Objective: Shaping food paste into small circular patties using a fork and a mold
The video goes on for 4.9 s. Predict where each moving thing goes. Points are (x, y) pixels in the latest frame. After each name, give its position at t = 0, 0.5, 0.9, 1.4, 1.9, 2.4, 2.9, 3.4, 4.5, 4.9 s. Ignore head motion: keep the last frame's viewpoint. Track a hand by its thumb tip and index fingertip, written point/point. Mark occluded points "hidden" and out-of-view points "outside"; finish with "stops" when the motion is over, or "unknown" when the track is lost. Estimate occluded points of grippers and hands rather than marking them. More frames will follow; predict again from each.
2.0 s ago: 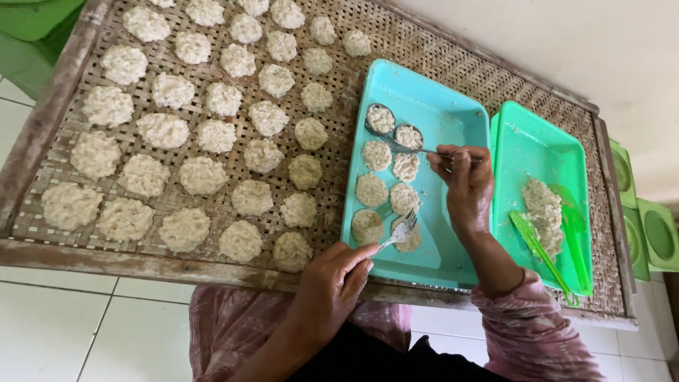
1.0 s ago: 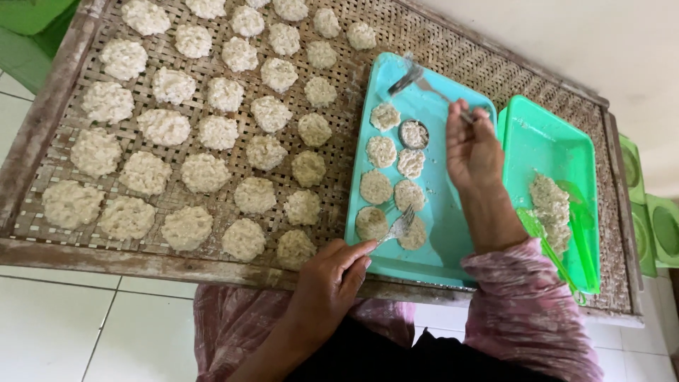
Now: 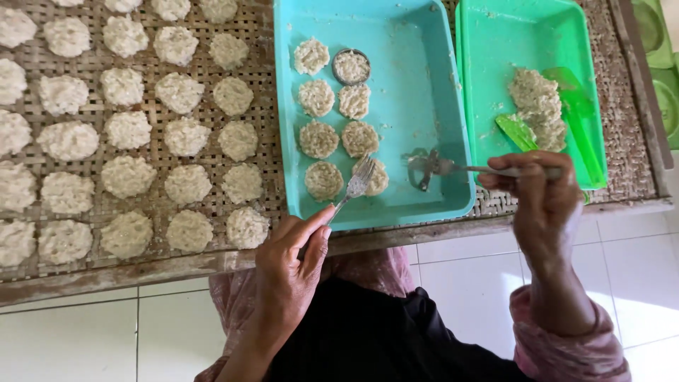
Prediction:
metal ring mold: (422, 170) (412, 163) (412, 183) (411, 194) stops
metal ring mold: (351, 67) (351, 67) (351, 67) (351, 67) (351, 67) (354, 72) (357, 72) (356, 72) (403, 152) (402, 151)
paste-coated metal fork: (343, 202) (343, 203) (333, 200) (332, 203) (327, 204) (323, 203) (324, 203) (324, 203) (338, 208) (341, 208)
metal fork: (483, 169) (472, 134) (458, 167) (470, 145) (431, 86) (434, 77) (424, 82) (417, 82) (451, 163) (464, 163)
left hand: (329, 231)/(330, 208) (330, 231)/(334, 209) (323, 229)/(325, 207) (321, 232)/(323, 210) (317, 233)/(318, 211) (314, 233)/(315, 209) (314, 233)/(316, 211) (314, 233)/(315, 209) (325, 236)/(329, 213) (326, 237)/(330, 214)
right hand: (526, 164)/(524, 160) (491, 138)/(484, 126) (479, 176)/(474, 167) (519, 142)/(513, 138) (475, 78)/(471, 76) (479, 75)/(477, 73) (465, 76)/(460, 76) (457, 80)/(451, 79) (482, 172)/(479, 165) (502, 163)/(500, 157)

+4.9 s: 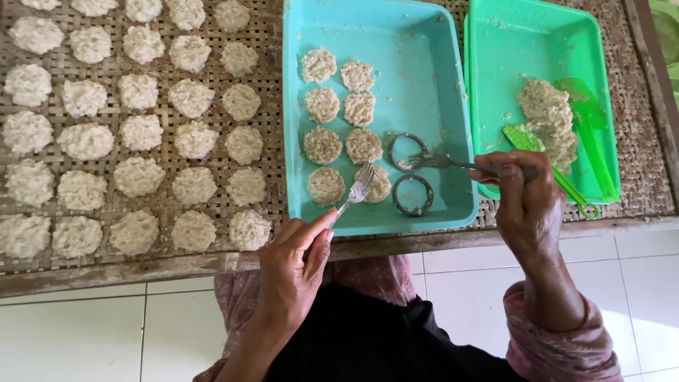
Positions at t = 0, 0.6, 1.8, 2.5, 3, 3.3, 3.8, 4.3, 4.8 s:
paste-coated metal fork: (344, 208) (338, 208) (323, 206) (335, 204) (415, 208) (424, 205) (403, 168) stops
metal fork: (469, 166) (471, 158) (409, 70) (447, 62) (412, 175) (383, 190) (347, 164) (352, 164) (352, 167)
green plastic spatula with looped handle: (553, 173) (553, 173) (553, 173) (553, 173) (553, 173) (553, 173) (553, 173) (570, 171) (601, 161)
left hand: (329, 237)/(333, 214) (324, 236)/(330, 213) (315, 237)/(315, 213) (325, 233)/(326, 209) (396, 220)/(402, 213) (391, 216)/(409, 215) (380, 194)/(388, 178) (386, 191)/(394, 172) (387, 192)/(396, 181)
right hand: (507, 165)/(505, 159) (517, 148)/(516, 146) (428, 80)/(424, 75) (472, 92)/(463, 83) (410, 238)/(401, 227) (401, 252)/(396, 235) (559, 178)/(566, 159) (570, 180)/(574, 176) (606, 167)/(606, 160)

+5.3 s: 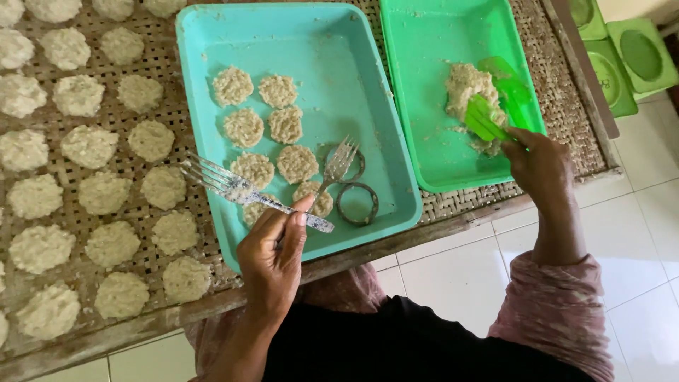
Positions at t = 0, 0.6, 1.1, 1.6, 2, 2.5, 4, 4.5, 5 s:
paste-coated metal fork: (320, 191) (321, 188) (306, 221) (317, 228) (337, 232) (334, 234) (324, 231) (314, 228) (315, 228)
metal fork: (261, 198) (262, 194) (253, 209) (274, 220) (305, 222) (313, 223) (299, 217) (287, 211) (288, 212)
green plastic spatula with looped handle: (509, 138) (517, 166) (414, 204) (414, 201) (420, 206) (425, 198) (405, 182) (434, 186) (431, 202)
left hand: (303, 217)/(312, 216) (303, 216)/(311, 199) (292, 237)/(299, 221) (303, 253)/(310, 236) (326, 254)/(329, 239) (323, 253)/(324, 246) (312, 252)/(312, 242) (305, 250)/(307, 235) (306, 252)/(307, 240)
right hand: (505, 147)/(509, 132) (515, 180)/(516, 156) (447, 211)/(432, 201) (448, 210)/(427, 196) (441, 215)/(428, 198) (454, 208)/(437, 190) (427, 185)/(407, 170) (452, 186)/(446, 174) (449, 203)/(443, 191)

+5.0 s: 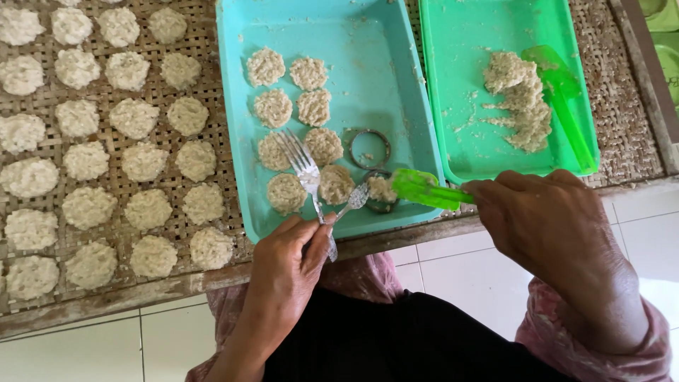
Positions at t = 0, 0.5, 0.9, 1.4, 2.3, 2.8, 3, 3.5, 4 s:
paste-coated metal fork: (341, 213) (357, 210) (355, 200) (355, 206) (336, 204) (341, 179) (350, 177) (350, 176) (356, 175)
metal fork: (315, 195) (343, 188) (326, 188) (327, 193) (305, 192) (308, 165) (322, 163) (329, 160) (334, 157)
green plastic spatula with looped handle: (463, 197) (466, 186) (520, 152) (572, 108) (529, 126) (444, 156) (434, 156) (442, 158) (464, 154)
left hand: (329, 236)/(331, 224) (346, 224)/(345, 223) (342, 226)/(346, 207) (339, 229)/(346, 212) (324, 229)/(329, 206) (328, 204)/(332, 184) (337, 195)/(344, 180) (336, 197)/(338, 188) (343, 195)/(344, 185)
right hand: (482, 199)/(476, 186) (492, 187)/(482, 177) (548, 158)/(534, 154) (585, 123)/(584, 105) (534, 141)/(529, 121) (469, 167)/(456, 149) (456, 169)/(439, 159) (467, 177)/(455, 155) (479, 175)/(474, 148)

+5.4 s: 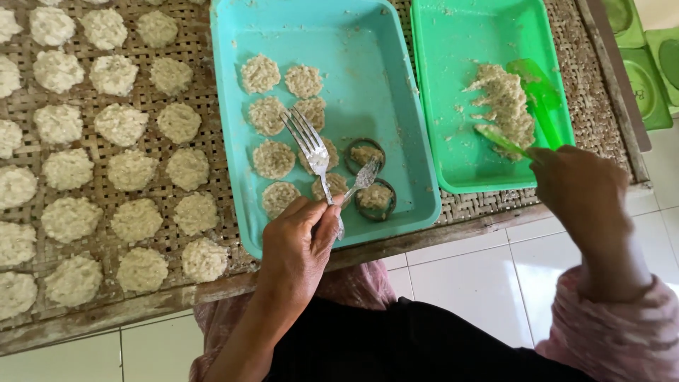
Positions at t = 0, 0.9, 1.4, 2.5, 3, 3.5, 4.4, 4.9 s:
paste-coated metal fork: (349, 194) (326, 180) (350, 182) (345, 182) (345, 188) (357, 218) (349, 220) (355, 221)
metal fork: (324, 178) (293, 168) (313, 171) (323, 167) (304, 171) (332, 201) (325, 201) (318, 206)
green plastic spatula with looped handle: (527, 154) (519, 134) (436, 176) (436, 172) (460, 199) (447, 207) (554, 170) (532, 176)
left hand: (338, 213)/(339, 200) (312, 203)/(316, 185) (335, 207)/(339, 187) (334, 200)/(334, 192) (330, 209)/(335, 194) (343, 238)/(346, 227) (339, 239)/(340, 230) (339, 243)/(344, 222)
right hand: (546, 164)/(544, 166) (526, 136)/(523, 125) (450, 184)/(436, 170) (451, 184)/(439, 166) (477, 213)/(466, 195) (460, 216)/(440, 195) (561, 189)/(574, 167) (370, 296)/(368, 264)

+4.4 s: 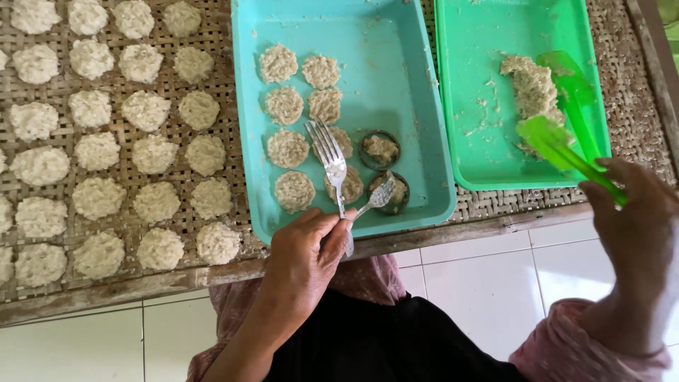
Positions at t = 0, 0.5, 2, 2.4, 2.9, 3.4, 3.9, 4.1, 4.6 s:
paste-coated metal fork: (362, 210) (367, 211) (364, 202) (367, 206) (356, 198) (352, 210) (353, 228) (361, 230) (362, 220)
metal fork: (338, 190) (330, 195) (544, 204) (541, 230) (537, 215) (484, 224) (454, 219) (451, 222) (455, 213)
green plastic spatula with looped handle: (581, 167) (556, 171) stops
left hand: (350, 228)/(352, 219) (351, 232)/(357, 212) (348, 234)/(350, 208) (350, 238)/(355, 212) (341, 231)/(343, 205) (336, 239)/(341, 216) (339, 251)/(344, 231) (345, 255)/(352, 236) (345, 248)/(352, 226)
right hand: (588, 188)/(604, 164) (380, 287)/(379, 255) (580, 273)/(583, 265) (615, 283)/(625, 273) (618, 273)/(619, 263) (534, 237)/(549, 232) (492, 232)/(502, 224) (495, 240)/(496, 228) (500, 233)/(505, 230)

